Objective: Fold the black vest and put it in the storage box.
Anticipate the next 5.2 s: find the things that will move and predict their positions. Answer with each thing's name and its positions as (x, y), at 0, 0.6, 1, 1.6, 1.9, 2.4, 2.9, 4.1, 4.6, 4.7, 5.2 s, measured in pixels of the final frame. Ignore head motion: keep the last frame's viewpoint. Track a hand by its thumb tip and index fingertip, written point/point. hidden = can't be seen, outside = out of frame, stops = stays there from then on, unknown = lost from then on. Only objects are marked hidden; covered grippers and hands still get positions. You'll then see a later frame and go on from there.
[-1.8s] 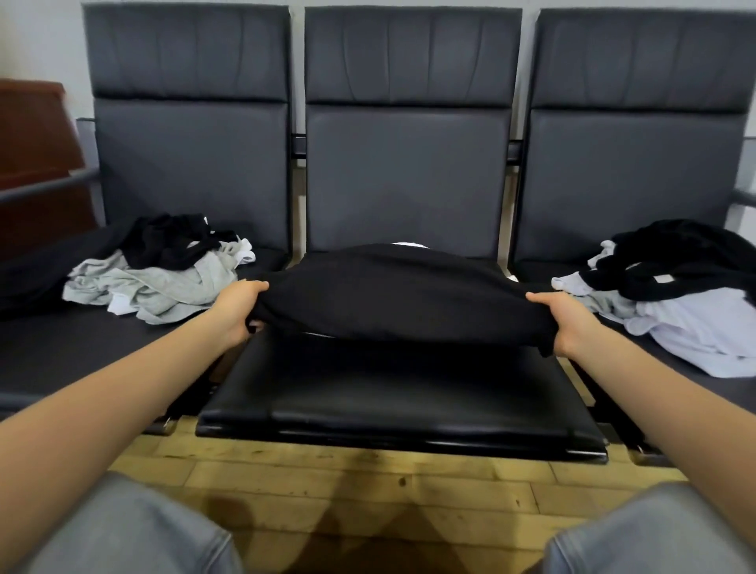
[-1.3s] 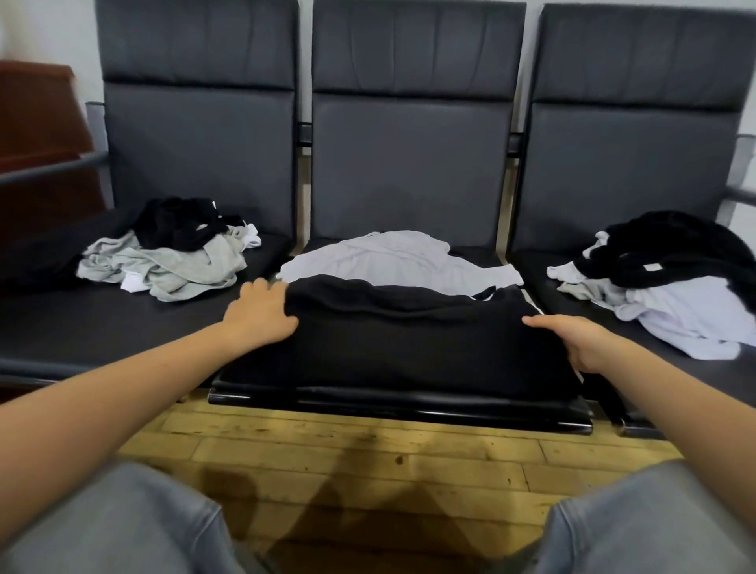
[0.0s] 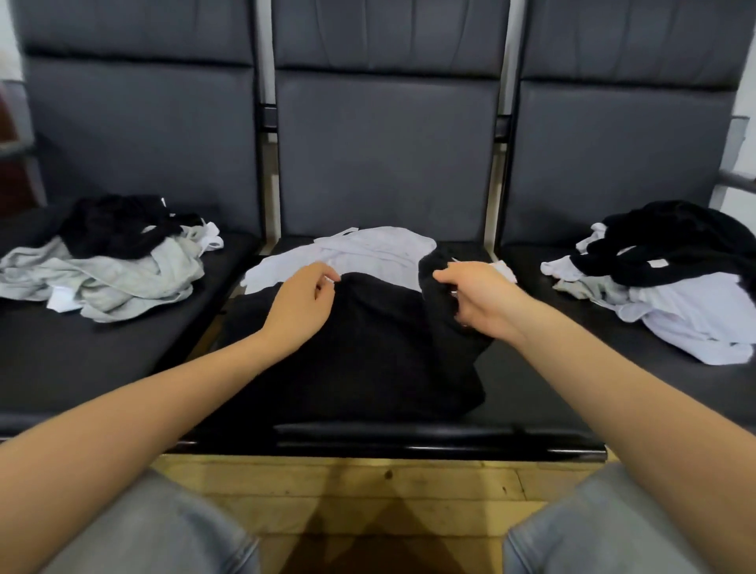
black vest: (366, 349) (372, 350) (370, 347) (395, 338) (453, 351) (394, 368) (413, 336) (348, 300) (301, 238) (265, 248) outside
left hand: (324, 282)/(337, 283) (381, 304)/(379, 318) (355, 293)/(348, 293) (397, 338)/(379, 327) (408, 311)/(419, 320) (368, 327)/(369, 334) (328, 305)/(338, 313) (325, 259)/(340, 251) (240, 173)/(291, 179) (206, 188)/(249, 185) outside
right hand: (427, 279)/(427, 275) (433, 317)/(446, 335) (408, 335)/(414, 338) (443, 308)/(433, 310) (494, 277)/(483, 285) (427, 308)/(437, 327) (422, 293)/(424, 291) (366, 281)/(362, 289) (322, 235)/(317, 247) (291, 238)/(279, 250) (125, 272)/(121, 271)

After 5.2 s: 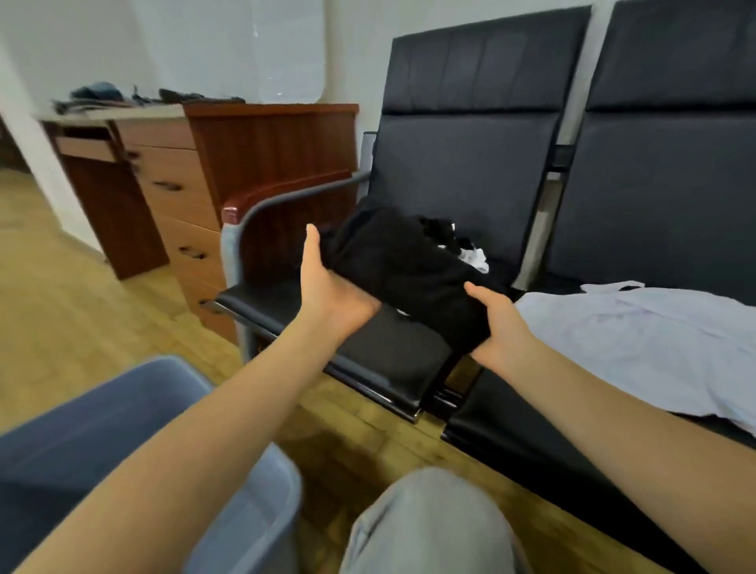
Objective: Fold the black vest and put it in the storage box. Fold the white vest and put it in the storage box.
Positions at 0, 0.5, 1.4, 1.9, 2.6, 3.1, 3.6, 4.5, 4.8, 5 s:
black vest: (408, 275) (188, 368) (114, 518) (102, 498) hidden hidden hidden hidden hidden hidden
white vest: (644, 343) (644, 343) (644, 343) (644, 343) (644, 343) (654, 352) (689, 336) (625, 340) (634, 327) (649, 304)
left hand: (316, 225)/(377, 229) (164, 343)/(177, 362) (28, 541)/(48, 553) (140, 372)/(149, 382) (579, 294)/(595, 310) (702, 319)/(702, 314) (717, 259)/(712, 268) (565, 264)/(571, 280) (530, 241)/(537, 257) (531, 229)/(535, 248)
right hand: (454, 287)/(444, 284) (241, 336)/(256, 331) (165, 481)/(176, 466) (196, 377)/(187, 386) (720, 331)/(700, 340) outside outside (654, 297)/(651, 299) (682, 252)/(713, 272) (728, 188)/(742, 217)

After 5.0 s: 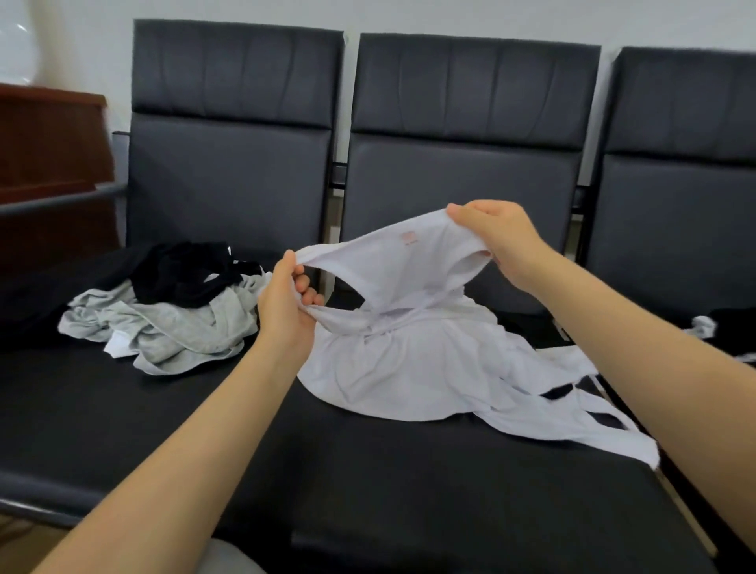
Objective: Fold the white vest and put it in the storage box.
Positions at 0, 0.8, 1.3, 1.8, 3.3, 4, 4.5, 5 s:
white vest: (402, 325) (430, 362) (422, 362) (423, 361) (419, 343) hidden (443, 224) (413, 395)
left hand: (293, 253)/(299, 275) (360, 319)/(357, 339) (362, 301)/(366, 316) (362, 302)/(369, 319) (311, 186)/(323, 193) unknown
right hand: (446, 210)/(460, 235) (548, 321)/(562, 344) (502, 347)/(489, 348) (493, 380)/(537, 390) (540, 237)/(522, 236) unknown

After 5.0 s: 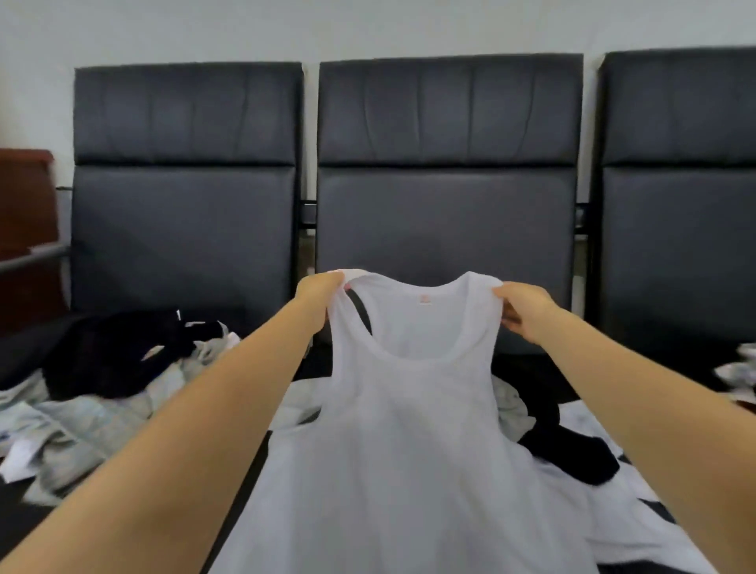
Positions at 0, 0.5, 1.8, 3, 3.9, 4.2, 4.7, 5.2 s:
white vest: (413, 485) outside outside outside outside outside outside outside
left hand: (343, 284)/(344, 288) (293, 377)/(294, 394) (298, 438)/(299, 438) (240, 539)/(255, 545) (231, 567)/outside (274, 496)/(265, 497) (262, 447)/(266, 431) (282, 461)/(266, 425)
right hand: (490, 299)/(488, 296) (524, 394)/(525, 417) (546, 489)/(538, 484) outside outside (572, 539)/(569, 549) (613, 493)/(611, 480) (565, 530)/(570, 510)

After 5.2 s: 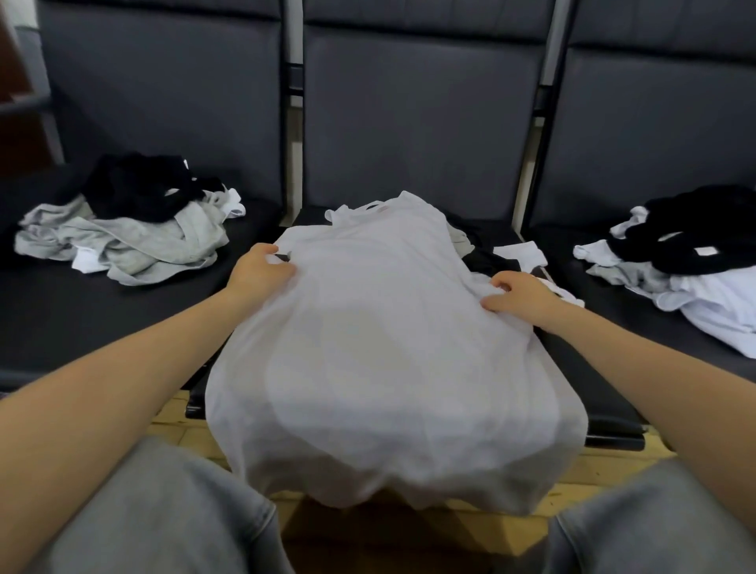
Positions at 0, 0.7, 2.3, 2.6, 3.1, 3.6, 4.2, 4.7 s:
white vest: (390, 349) (397, 344) (389, 295) (397, 345) (394, 366) (395, 339) (413, 347) (418, 353)
left hand: (292, 261)/(276, 242) (289, 268)/(293, 252) (334, 121)/(334, 124) (338, 209)/(336, 226) (355, 247)/(332, 221) (347, 220)/(336, 224) (371, 254)/(369, 253) (379, 397)/(369, 383)
right hand: (480, 301)/(485, 293) (505, 289)/(530, 290) (456, 122)/(451, 126) (448, 216)/(456, 234) (429, 263)/(443, 261) (436, 226)/(454, 231) (448, 265)/(451, 251) (480, 419)/(488, 395)

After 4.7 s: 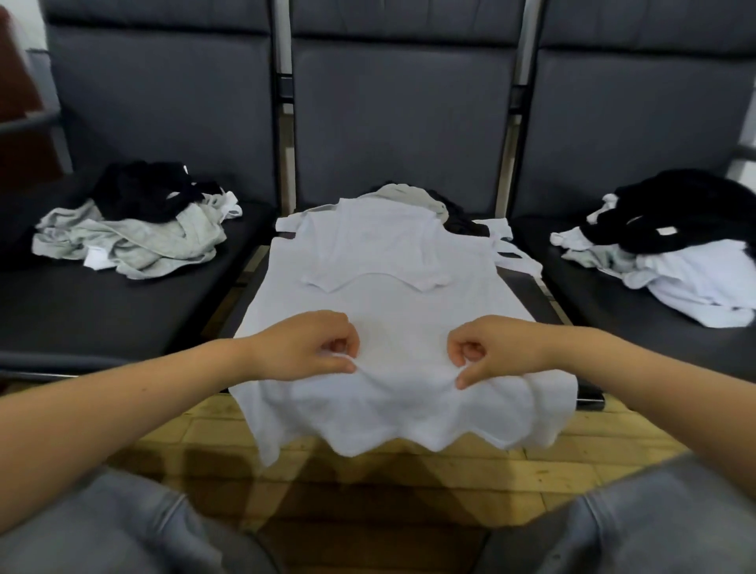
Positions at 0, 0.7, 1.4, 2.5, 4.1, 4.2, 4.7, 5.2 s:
white vest: (399, 331) (382, 291) (380, 283) (386, 271) (401, 314) (403, 313) (405, 310) (393, 285)
left hand: (360, 366)/(353, 356) (337, 278)/(331, 275) (368, 326)/(368, 323) (362, 281)/(360, 291) (338, 320)/(323, 337) (339, 307)/(333, 321) (297, 266)/(290, 295) (287, 211)/(265, 231)
right hand: (453, 385)/(460, 364) (426, 280)/(432, 276) (397, 325)/(410, 314) (450, 286)/(438, 288) (497, 344)/(512, 370) (499, 328)/(515, 354) (525, 286)/(531, 297) (520, 232)/(513, 242)

